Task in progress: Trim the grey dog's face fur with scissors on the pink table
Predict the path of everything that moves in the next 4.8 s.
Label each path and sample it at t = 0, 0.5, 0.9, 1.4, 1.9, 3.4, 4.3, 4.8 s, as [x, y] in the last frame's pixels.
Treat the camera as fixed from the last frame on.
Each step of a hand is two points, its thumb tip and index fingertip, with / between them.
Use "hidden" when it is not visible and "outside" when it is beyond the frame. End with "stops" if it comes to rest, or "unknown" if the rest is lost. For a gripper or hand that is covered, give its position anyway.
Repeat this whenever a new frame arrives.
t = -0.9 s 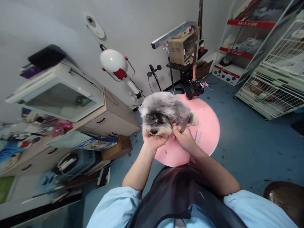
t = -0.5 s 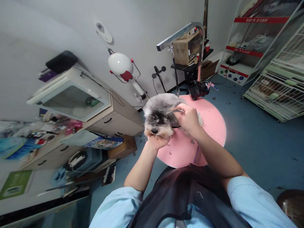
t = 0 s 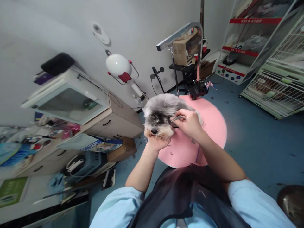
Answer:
metal grooming scissors: [177, 118] [175, 115] [180, 111] [185, 105] [184, 105] [183, 101] [179, 124] [176, 115]
grey dog: [164, 113] [164, 113] [164, 113] [164, 114] [163, 114] [164, 109] [167, 106] [165, 107]
left hand: [157, 124]/[166, 120] [157, 123]/[163, 120] [158, 122]/[161, 121] [157, 121]/[158, 123] [157, 121]/[158, 123] [160, 119]/[162, 116] [158, 116]/[158, 120] [160, 119]/[155, 122]
right hand: [171, 117]/[174, 119] [169, 115]/[176, 119] [168, 118]/[176, 125] [173, 112]/[180, 119] [170, 113]/[175, 110] [171, 105]/[175, 110] [180, 132]/[180, 125] [175, 122]/[177, 117]

